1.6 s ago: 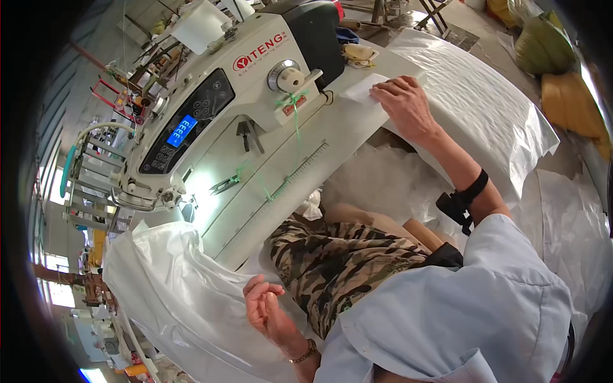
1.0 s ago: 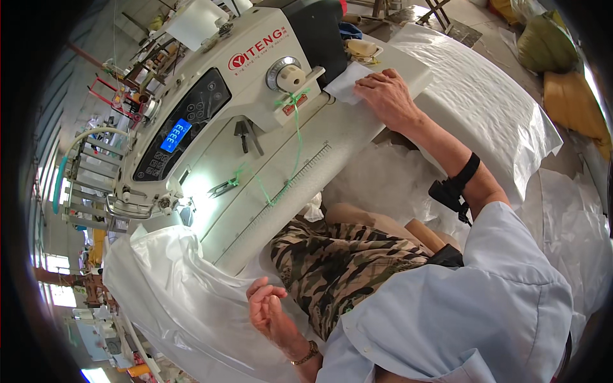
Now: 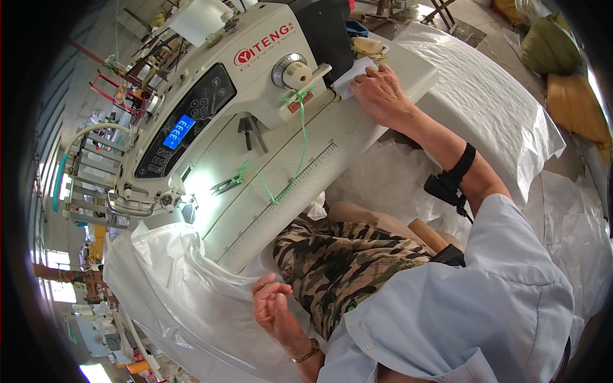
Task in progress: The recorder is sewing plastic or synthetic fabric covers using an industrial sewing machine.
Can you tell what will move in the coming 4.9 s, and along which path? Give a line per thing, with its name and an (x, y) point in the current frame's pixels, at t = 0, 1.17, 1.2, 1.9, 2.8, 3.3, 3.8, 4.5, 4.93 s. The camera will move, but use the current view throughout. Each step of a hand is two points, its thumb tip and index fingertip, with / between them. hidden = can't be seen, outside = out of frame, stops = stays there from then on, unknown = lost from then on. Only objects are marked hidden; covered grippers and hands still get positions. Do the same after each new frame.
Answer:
small white paper slip: (351, 77) (367, 68) (368, 68) (379, 73) (354, 80) (340, 90) hidden hidden hidden
white woven sack: (179, 297) (179, 297) (179, 297) (179, 297) (179, 297) (179, 297) (179, 297) (238, 317) outside
left hand: (280, 295)/(279, 285) (282, 296)/(280, 284) (283, 295)/(280, 283) (281, 297)/(278, 285) (285, 293)/(284, 283) (284, 300)/(278, 293) outside (314, 343)/(313, 352) (325, 338)/(320, 349)
right hand: (367, 93)/(361, 90) (348, 89)/(345, 87) (348, 90)/(344, 88) (344, 88)/(347, 88) (359, 114)/(359, 82) (347, 112)/(341, 82) (188, 265)/(163, 253) (228, 275)/(204, 274) (262, 352)/(253, 357)

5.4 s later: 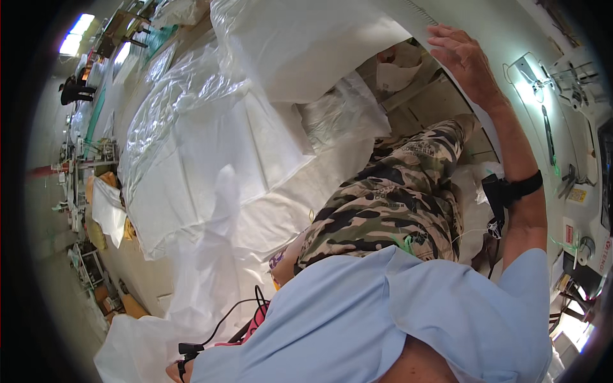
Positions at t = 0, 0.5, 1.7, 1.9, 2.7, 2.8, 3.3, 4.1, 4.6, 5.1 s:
white woven sack: (192, 297) hidden (188, 215) stops
white woven sack: (311, 48) (311, 48) (291, 28) (311, 17) (304, 22) (301, 24) (308, 24) (315, 26) (319, 36) (306, 40)
left hand: (248, 197)/(238, 192) (222, 135)/(208, 131) (303, 70)/(304, 67) (321, 64)/(322, 61) (270, 40)/(272, 42) (260, 38)/(260, 39) (286, 51)/(271, 40) (297, 74)/(296, 52) (247, 26)/(255, 35) (259, 59)/(264, 60)
right hand: (438, 51)/(433, 39) (437, 47)/(431, 38) (448, 67)/(442, 60) (464, 67)/(458, 59) (454, 62)/(445, 55) (452, 63)/(445, 56) (453, 64)/(446, 56) (453, 62)/(446, 54) (450, 63)/(442, 55) (441, 54)/(433, 48)

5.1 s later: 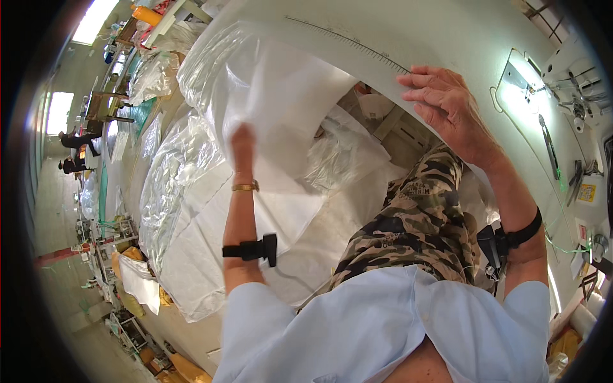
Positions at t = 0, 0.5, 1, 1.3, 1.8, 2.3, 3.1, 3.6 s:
white woven sack: (283, 115) (273, 118) (283, 175) (264, 227) (223, 249) (325, 262) (357, 250) (432, 247)
left hand: (247, 131)/(252, 131) (235, 163)/(240, 157) (313, 281)/(309, 277) (229, 376)/(230, 356) (81, 228)/(75, 226) (333, 266)/(372, 290) unknown
right hand: (421, 105)/(411, 97) (423, 114)/(418, 92) (374, 139)/(367, 108) (402, 136)/(400, 117) unknown

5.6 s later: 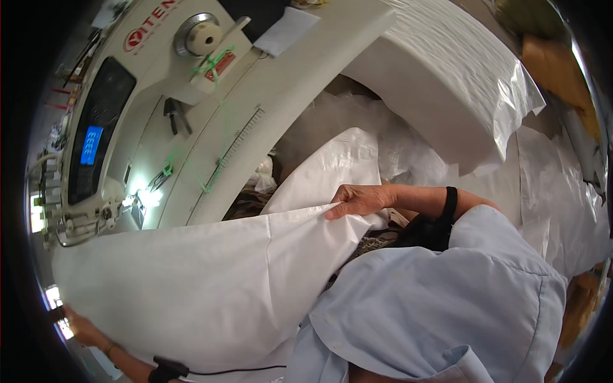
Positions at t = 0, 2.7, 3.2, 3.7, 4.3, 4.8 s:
white woven sack: (211, 282) (232, 309) stops
clear plastic liner bag: hidden (182, 311) (105, 274) (153, 310) (134, 292) (160, 301)
right hand: (326, 218)/(338, 228) (283, 177)/(264, 145) unknown

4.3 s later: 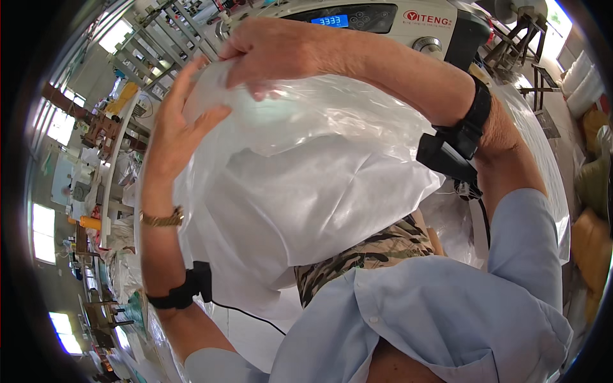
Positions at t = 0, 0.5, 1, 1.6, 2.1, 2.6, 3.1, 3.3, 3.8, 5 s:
clear plastic liner bag: (278, 115) (215, 161) (236, 160) (251, 146) (262, 141) (234, 148) (223, 148) (225, 157) (229, 147) (226, 143)
left hand: (205, 103)/(197, 62) (74, 210)/(70, 205) (241, 159)/(216, 118) (213, 122)/(210, 145) (195, 126)/(203, 139) (141, 152)/(147, 143) (169, 152)/(161, 148) (128, 175)/(146, 155) (139, 148)/(146, 136) (269, 181)/(260, 183)
right hand: (239, 89)/(248, 82) (308, 126)/(310, 119) (257, 114)/(268, 124) (318, 148)/(321, 160) (344, 141)/(352, 154) (343, 138)/(347, 144) (342, 119)/(341, 122) (335, 116)/(336, 121) (336, 112)/(338, 121) (326, 90)/(317, 99)

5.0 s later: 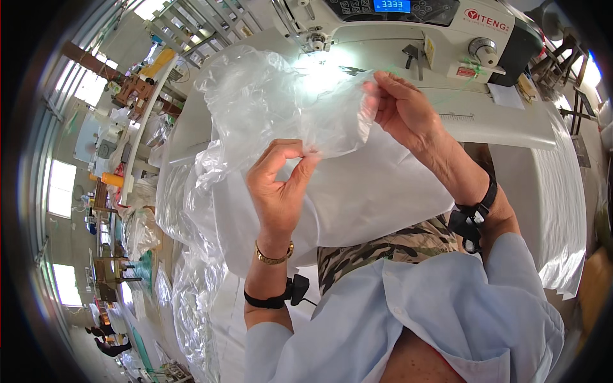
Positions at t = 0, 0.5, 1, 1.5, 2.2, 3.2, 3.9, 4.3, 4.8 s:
clear plastic liner bag: (273, 110) (280, 137) (303, 136) (255, 152) (229, 183) (229, 196) (256, 216) (293, 191) (292, 201)
left hand: (315, 155)/(306, 156) (381, 232)/(381, 217) (233, 137)/(230, 137) (196, 207)/(193, 199) (166, 240)/(161, 228) (145, 153)/(133, 133) (331, 118)/(328, 114) (209, 176)/(230, 159) (232, 237)/(245, 217)
right hand: (381, 73)/(371, 80) (385, 81)/(384, 89) (394, 128)/(399, 135) (341, 93)/(334, 84) (268, 80)/(278, 93) (438, 208)/(447, 202) (321, 141)/(296, 140) (292, 102)/(303, 103) (300, 78)/(309, 82)

